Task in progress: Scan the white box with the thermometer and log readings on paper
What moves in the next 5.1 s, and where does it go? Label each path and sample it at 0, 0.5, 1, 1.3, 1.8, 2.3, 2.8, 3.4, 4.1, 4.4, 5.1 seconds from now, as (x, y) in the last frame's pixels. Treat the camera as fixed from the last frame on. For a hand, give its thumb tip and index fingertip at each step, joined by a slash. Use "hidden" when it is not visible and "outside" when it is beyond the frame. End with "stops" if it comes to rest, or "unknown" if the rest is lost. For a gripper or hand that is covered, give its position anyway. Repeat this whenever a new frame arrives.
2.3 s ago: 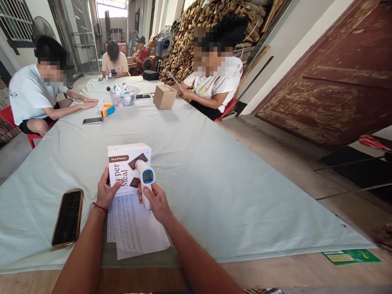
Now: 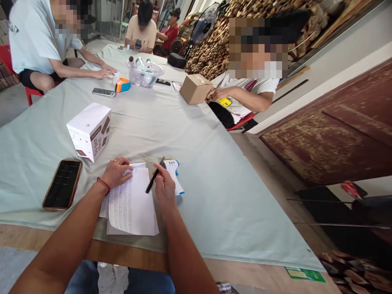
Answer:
right hand: (155, 174)/(152, 165) (148, 171)/(144, 167) (141, 175)/(141, 178) (141, 175)/(140, 177) (141, 175)/(139, 178) (141, 175)/(140, 178) (141, 175)/(140, 178) (143, 175)/(141, 178) (143, 175)/(141, 178) (143, 175)/(142, 177) (151, 174)/(146, 167)

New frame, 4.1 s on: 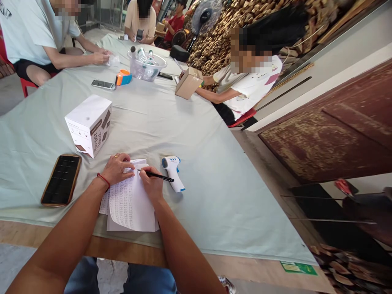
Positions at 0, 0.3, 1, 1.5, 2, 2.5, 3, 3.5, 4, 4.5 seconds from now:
white Super Meal box: (89, 125) (89, 125) (89, 125) (89, 125) (97, 117) (127, 135) (132, 140) stops
white and blue infrared thermometer: (173, 171) (173, 171) (173, 171) (173, 171) (172, 161) (171, 152) (158, 155) stops
black pen: (156, 176) (157, 175) (155, 180) (151, 177) (148, 187) stops
left hand: (133, 174)/(133, 170) (133, 174)/(133, 170) (132, 174)/(132, 170) (106, 140)/(65, 130) (103, 139)/(79, 126) (117, 143)/(113, 135) (120, 151)/(110, 132) (121, 152)/(111, 132) (122, 152)/(111, 132) (125, 156)/(114, 135)
right hand: (143, 171)/(142, 174) (143, 171)/(142, 173) (152, 170)/(147, 163) (152, 169)/(146, 159) (160, 165)/(168, 156) (162, 161)/(159, 161) (153, 166)/(146, 172) (153, 165)/(145, 170) (153, 166)/(146, 172) (157, 167)/(149, 171)

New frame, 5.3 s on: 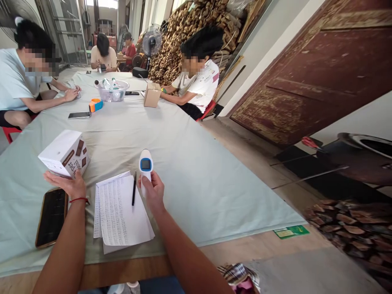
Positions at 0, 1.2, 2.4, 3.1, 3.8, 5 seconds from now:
white and blue infrared thermometer: (146, 166) (154, 179) stops
black pen: (134, 189) (136, 185) (136, 188) (134, 188) (131, 189) (125, 191)
left hand: (83, 169)/(49, 166) (122, 192)/(121, 188) (125, 196)/(124, 189) stops
right hand: (142, 177)/(142, 173) (139, 184)/(132, 175) (129, 188)/(129, 189) stops

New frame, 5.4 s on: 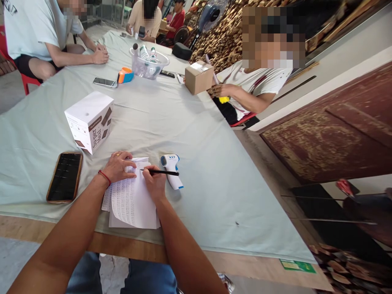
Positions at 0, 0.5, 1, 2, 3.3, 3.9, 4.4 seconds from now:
white Super Meal box: (90, 122) (90, 122) (88, 117) (139, 140) (141, 141) (107, 119) hidden
white and blue infrared thermometer: (171, 168) (171, 168) (174, 159) (166, 155) (164, 154) (182, 155) (185, 154)
black pen: (160, 171) (152, 172) (156, 174) stops
left hand: (135, 176)/(135, 169) (110, 143)/(86, 130) (101, 142)/(69, 129) (124, 150)/(115, 132) (126, 153)/(117, 132) (110, 138)/(85, 122) unknown
right hand: (145, 170)/(144, 171) (156, 172)/(150, 157) (154, 164)/(157, 155) (160, 165)/(153, 171) (155, 164)/(149, 168) (179, 162)/(165, 155) (181, 160)/(168, 155)

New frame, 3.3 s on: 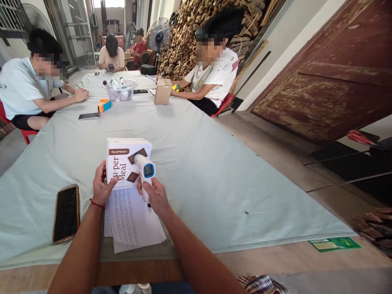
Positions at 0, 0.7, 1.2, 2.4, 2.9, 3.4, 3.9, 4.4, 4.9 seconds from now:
white Super Meal box: (127, 163) (93, 153) hidden (89, 159) stops
white and blue infrared thermometer: (145, 171) (160, 167) (162, 166) (165, 171) (166, 179) stops
black pen: (149, 204) (149, 204) (149, 204) (149, 204) (145, 182) (153, 193) (147, 188) (145, 189) (144, 189)
left hand: (117, 177)/(106, 160) (100, 168)/(77, 161) unknown
right hand: (142, 181)/(139, 186) (161, 174)/(149, 170) (162, 172)/(153, 169) (163, 178)/(170, 171) (150, 185)/(145, 176) (150, 181)/(147, 176) (140, 187)/(139, 186) (139, 188)/(138, 190) (139, 188)/(138, 190)

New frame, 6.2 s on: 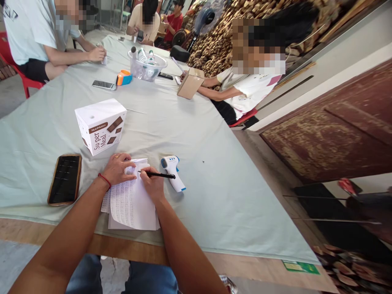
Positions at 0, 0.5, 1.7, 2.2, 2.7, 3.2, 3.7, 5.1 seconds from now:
white Super Meal box: (101, 127) (101, 127) (101, 127) (101, 127) (109, 126) (116, 125) (132, 138) (132, 136)
white and blue infrared thermometer: (173, 171) (173, 171) (173, 171) (173, 171) (173, 171) (170, 162) (168, 154) (146, 160)
left hand: (135, 178)/(134, 169) (135, 178)/(134, 168) (135, 178)/(134, 168) (130, 164)/(130, 156) unknown
right hand: (143, 172)/(141, 173) (143, 172)/(141, 174) (145, 172)/(142, 174) (151, 168)/(147, 165) (155, 172)/(147, 160) (164, 171)/(172, 168) (159, 162)/(155, 160) (143, 167)/(140, 175)

